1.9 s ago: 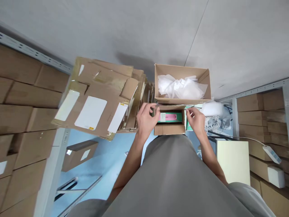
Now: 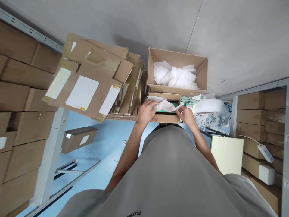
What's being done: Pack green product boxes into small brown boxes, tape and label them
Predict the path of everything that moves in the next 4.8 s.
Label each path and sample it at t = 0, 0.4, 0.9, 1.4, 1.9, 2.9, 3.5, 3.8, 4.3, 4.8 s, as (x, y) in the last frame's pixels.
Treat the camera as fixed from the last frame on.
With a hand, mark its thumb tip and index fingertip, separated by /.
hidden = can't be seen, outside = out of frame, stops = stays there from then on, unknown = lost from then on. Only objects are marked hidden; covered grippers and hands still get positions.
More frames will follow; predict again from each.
small brown cardboard box: (165, 110) (165, 110) (165, 110) (166, 108) (165, 109) (183, 126) (225, 161) (228, 167) (228, 166) (229, 168)
white foam wrap sheet: (165, 106) (166, 107) (166, 107) (167, 107) (166, 107) (184, 125) (226, 160) (230, 167) (228, 166) (230, 168)
left hand: (155, 107)/(159, 107) (160, 111)/(166, 108) (161, 109)/(165, 106) (159, 108)/(164, 104) (153, 107)/(155, 102) (170, 121)/(170, 121) (221, 150)/(219, 150) (227, 157)/(224, 155) (227, 157)/(225, 156) (221, 162)/(225, 163)
right hand: (177, 111)/(178, 111) (170, 109)/(169, 106) (170, 111)/(167, 106) (172, 108)/(171, 108) (179, 106)/(177, 106) (193, 134)/(193, 136) (226, 172)/(228, 175) (227, 179)/(229, 180) (230, 177)/(229, 173) (230, 177)/(228, 173)

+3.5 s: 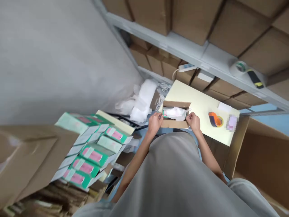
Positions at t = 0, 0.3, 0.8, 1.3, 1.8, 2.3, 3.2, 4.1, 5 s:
small brown cardboard box: (175, 115) (192, 107) (191, 106) (192, 105) (193, 104) (197, 103) (195, 104) (202, 102) (205, 91)
white foam wrap sheet: (175, 113) (190, 107) (189, 107) (190, 107) (192, 107) (193, 105) hidden hidden hidden
orange and blue tape dispenser: (215, 120) (215, 120) (215, 120) (215, 120) (215, 120) (215, 120) (215, 120) (215, 119) (206, 98)
left hand: (162, 116)/(163, 116) (179, 106)/(179, 107) (180, 106)/(180, 106) (179, 116)/(183, 111) (184, 108)/(185, 107) (188, 98)/(189, 97) (181, 102)/(182, 102) (189, 99)/(190, 100) (200, 104)/(199, 104)
right hand: (187, 116)/(189, 117) (199, 114)/(200, 114) (199, 110)/(197, 108) (197, 111)/(196, 111) (195, 123)/(198, 116) (201, 113)/(202, 111) (200, 111)/(198, 112) (211, 122)/(213, 120) (203, 101)/(199, 103)

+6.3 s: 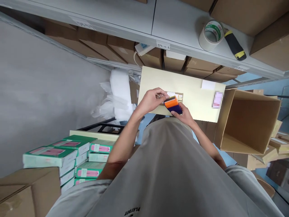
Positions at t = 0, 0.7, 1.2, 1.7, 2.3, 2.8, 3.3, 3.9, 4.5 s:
small brown cardboard box: (172, 96) (172, 96) (158, 98) (159, 98) (161, 99) (168, 99) (172, 99) stops
orange and blue tape dispenser: (173, 105) (175, 100) (170, 99) (169, 99) (171, 99) (190, 101) (197, 103) (196, 102) (195, 101)
left hand: (169, 96)/(167, 98) (154, 94)/(153, 97) (154, 94)/(154, 98) (157, 95)/(156, 98) (159, 96)/(157, 98) (158, 97)/(157, 98) (157, 97)/(156, 98) (156, 97)/(156, 97) (154, 98)/(155, 97)
right hand: (170, 111)/(172, 106) (174, 106)/(179, 105) (168, 104)/(173, 101) (168, 104)/(173, 102) (169, 105)/(174, 103) (185, 106)/(193, 106) (191, 107)/(197, 107) unknown

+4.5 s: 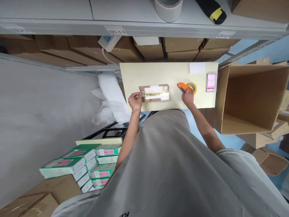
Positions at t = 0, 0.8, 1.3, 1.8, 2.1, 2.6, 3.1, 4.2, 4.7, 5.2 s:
orange and blue tape dispenser: (186, 89) (187, 89) (187, 89) (187, 89) (187, 89) (187, 87) (182, 88) (180, 109) (182, 110) (182, 111)
left hand: (140, 95)/(140, 94) (145, 92)/(144, 91) (142, 94)/(143, 92) (142, 103)/(143, 99) (145, 105)/(145, 100) (145, 108)/(144, 104) (173, 111)/(172, 107) (172, 114)/(170, 108) (175, 117)/(172, 115) (173, 118)/(172, 118)
right hand: (184, 93)/(185, 91) (164, 89)/(170, 84) (169, 89)/(169, 89) (168, 102)/(168, 100) (167, 105)/(166, 103) (185, 95)/(188, 89) (179, 94)/(180, 90) (181, 117)/(179, 110) (181, 119)/(181, 114) (183, 120)/(181, 115)

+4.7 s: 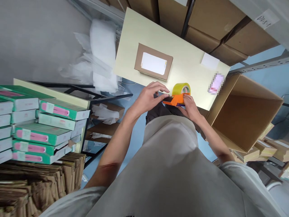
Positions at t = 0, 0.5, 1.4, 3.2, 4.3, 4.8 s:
small brown cardboard box: (154, 63) (154, 63) (154, 63) (150, 57) (152, 62) (152, 61)
orange and blue tape dispenser: (179, 96) (178, 96) (187, 95) (177, 91) (184, 67) (166, 76)
left hand: (169, 96)/(167, 93) (167, 94)/(165, 95) (156, 87)/(154, 90) (158, 73)/(154, 68) (157, 74)/(150, 69) (145, 60)/(143, 52)
right hand: (174, 106)/(175, 101) (175, 106)/(175, 101) (184, 102)/(188, 100) (175, 97)/(177, 95) (184, 75)/(184, 69) (169, 81)/(164, 79)

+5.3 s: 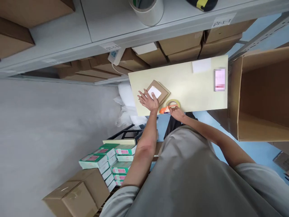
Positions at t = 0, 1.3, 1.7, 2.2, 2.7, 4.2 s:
small brown cardboard box: (157, 94) (147, 96) (148, 96) (149, 97) (131, 105) (149, 97)
orange and blue tape dispenser: (170, 107) (169, 100) (183, 92) (175, 89) (155, 65) (108, 23)
left hand: (153, 92)/(144, 89) (161, 94)/(151, 87) (162, 99)/(154, 90) (165, 101)/(158, 91) (144, 88)/(141, 75) (157, 107)/(155, 100)
right hand: (174, 112)/(170, 108) (171, 104)/(168, 103) (185, 99)/(182, 93) (172, 95)/(173, 92) (147, 76)/(153, 70) (164, 108)/(164, 105)

